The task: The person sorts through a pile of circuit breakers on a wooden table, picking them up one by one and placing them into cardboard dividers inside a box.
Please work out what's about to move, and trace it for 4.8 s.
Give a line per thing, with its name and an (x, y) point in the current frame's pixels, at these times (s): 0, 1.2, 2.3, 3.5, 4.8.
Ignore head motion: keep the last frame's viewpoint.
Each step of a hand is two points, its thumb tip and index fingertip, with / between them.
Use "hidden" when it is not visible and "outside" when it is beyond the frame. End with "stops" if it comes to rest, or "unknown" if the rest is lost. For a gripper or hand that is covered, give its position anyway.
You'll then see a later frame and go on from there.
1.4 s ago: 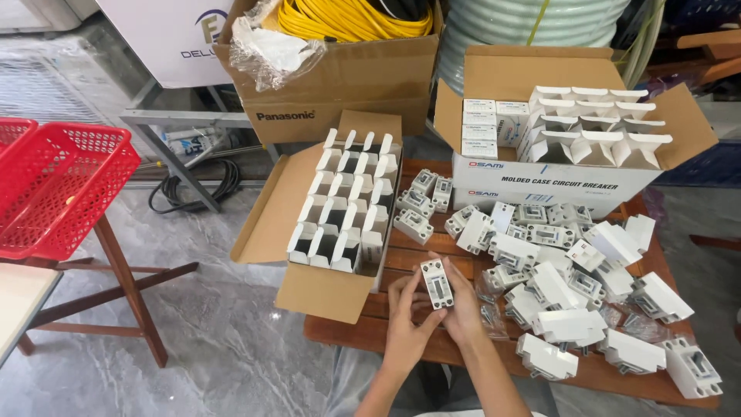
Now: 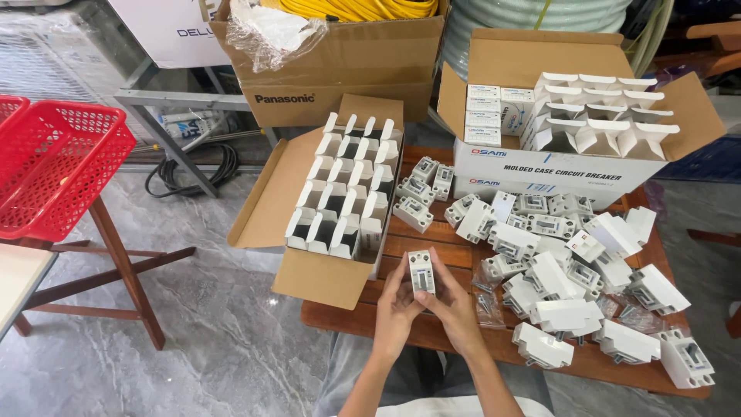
left hand: (429, 295)/(407, 254) (412, 295)/(403, 255) (408, 282)/(402, 257) (412, 283)/(406, 258) (416, 287)/(411, 263)
right hand: (417, 293)/(430, 250) (418, 294)/(427, 252) (428, 285)/(428, 260) (419, 292)/(429, 251) (435, 280)/(428, 262)

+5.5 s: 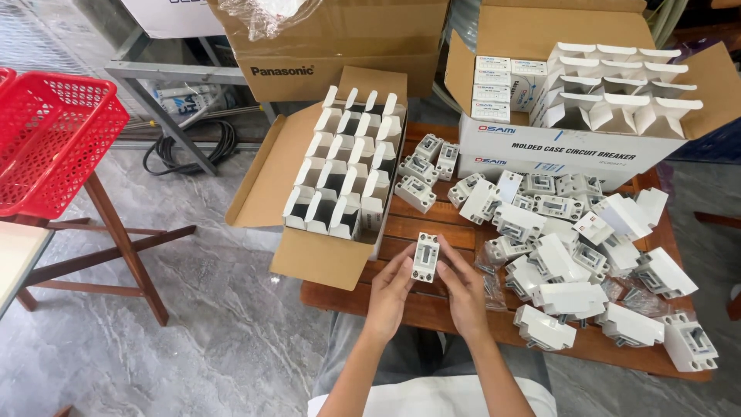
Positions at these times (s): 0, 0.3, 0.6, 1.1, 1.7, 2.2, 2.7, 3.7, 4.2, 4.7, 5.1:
left hand: (411, 260)/(418, 243) (419, 265)/(415, 242) (420, 267)/(416, 243) (411, 263)/(416, 242) (415, 264)/(414, 242) (415, 265)/(413, 243) (416, 265)/(414, 244) (422, 267)/(415, 243) (420, 270)/(418, 244) (425, 272)/(421, 246) (418, 266)/(419, 244)
right hand: (439, 263)/(440, 237) (445, 263)/(441, 239) (445, 262)/(441, 238) (431, 269)/(435, 238) (423, 277)/(424, 251) (425, 277)/(426, 255) (424, 277)/(425, 261) (440, 268)/(443, 245) (453, 264)/(446, 254) (454, 263)/(449, 256) (451, 266)/(447, 267)

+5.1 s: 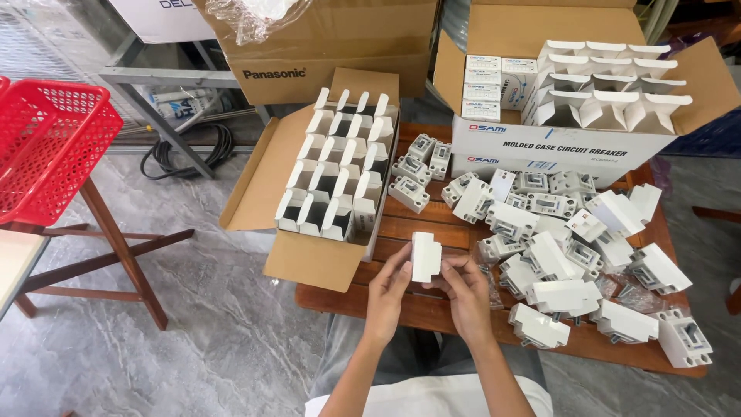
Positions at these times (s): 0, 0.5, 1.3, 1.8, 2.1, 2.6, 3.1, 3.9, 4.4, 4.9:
white circuit breaker: (425, 257) (428, 260) (428, 258) (430, 258) (429, 259) (431, 256) (442, 249) stops
left hand: (411, 266)/(412, 243) (419, 274)/(409, 244) (413, 267)/(414, 242) (415, 269)/(415, 244) (414, 268)/(412, 242) (418, 266)/(416, 241) (428, 255)/(428, 234) (431, 262)/(426, 237) (429, 260)/(422, 234) (436, 262)/(430, 235)
right hand: (444, 265)/(440, 266) (447, 264)/(441, 249) (444, 266)/(439, 245) (445, 266)/(442, 244) (445, 268)/(440, 250) (446, 267)/(441, 251) (455, 260)/(454, 248) (459, 260)/(454, 240) (449, 266)/(452, 242) (449, 262)/(457, 243)

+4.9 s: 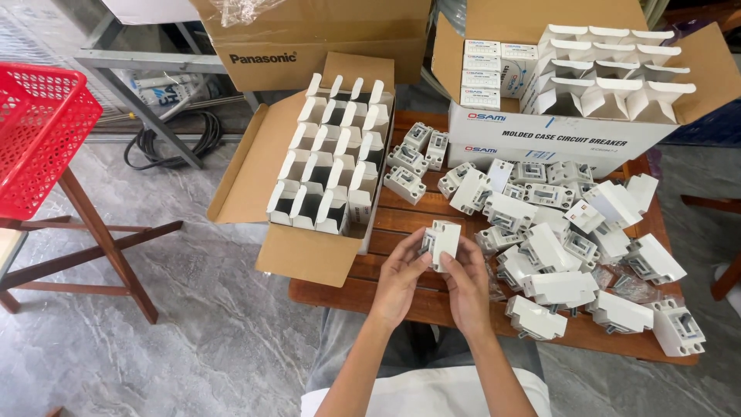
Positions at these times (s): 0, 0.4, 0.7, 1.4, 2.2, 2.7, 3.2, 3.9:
white circuit breaker: (442, 244) (437, 245) (436, 244) (432, 242) (436, 242) (443, 244) (441, 246) (422, 242)
left hand: (432, 254)/(426, 227) (423, 251)/(421, 229) (420, 248)/(421, 228) (423, 251)/(414, 223) (437, 261)/(409, 218) (438, 262)/(427, 229) (442, 272)/(429, 232) (407, 248)/(415, 230)
right hand: (445, 255)/(453, 235) (442, 262)/(450, 235) (444, 261)/(449, 232) (448, 255)/(447, 231) (442, 262)/(443, 236) (450, 254)/(450, 235) (454, 255)/(450, 237) (430, 269)/(435, 246)

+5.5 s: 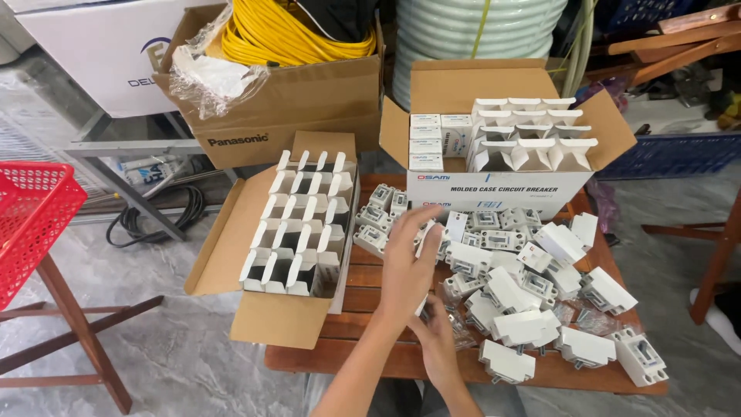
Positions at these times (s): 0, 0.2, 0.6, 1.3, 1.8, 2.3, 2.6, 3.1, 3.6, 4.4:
white circuit breaker: (421, 306) (415, 302) (412, 299) (403, 300) (455, 297) (422, 304) (409, 320) (405, 325) (403, 320) (402, 330)
small white cardboard box: (491, 105) (491, 105) (497, 106) (491, 49) (405, 286) (405, 331) (403, 339) (403, 336) stops
left hand: (437, 231)/(445, 210) (481, 182)/(487, 167) (479, 105)/(466, 117) (483, 46)/(487, 25) (383, 288)/(399, 264) (386, 325)/(406, 304) (390, 317)/(405, 308) (389, 319)/(405, 306) (398, 330)/(402, 311) (401, 328)/(399, 306)
right hand: (407, 312)/(414, 299) (409, 306)/(417, 292) (405, 316)/(414, 300) (398, 317)/(406, 300) (444, 306)/(461, 289) (418, 323)/(430, 294) (410, 341)/(417, 307) (416, 341)/(415, 308) (409, 338)/(414, 309) (424, 345)/(424, 327)

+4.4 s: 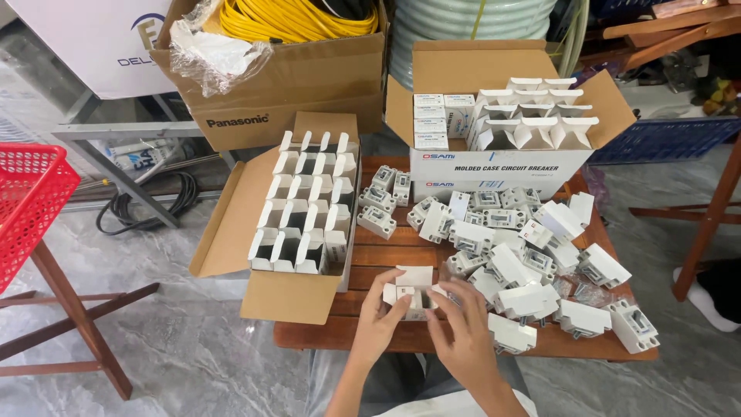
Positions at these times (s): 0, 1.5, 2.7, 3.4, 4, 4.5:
white circuit breaker: (409, 298) (395, 292) (391, 298) hidden hidden hidden
small white cardboard box: (412, 299) (401, 291) stops
small clear bag of screws: hidden (443, 329) (401, 291) (400, 292) hidden hidden
left hand: (407, 297)/(405, 276) (435, 324)/(439, 322) (398, 311)/(385, 292) (393, 307)/(388, 287) (392, 306)/(394, 293) (388, 306)/(395, 296)
right hand: (431, 311)/(431, 293) (445, 309)/(443, 310) (413, 283)/(412, 281) (409, 301)/(415, 285) (415, 311)/(409, 294) (421, 292)/(429, 274)

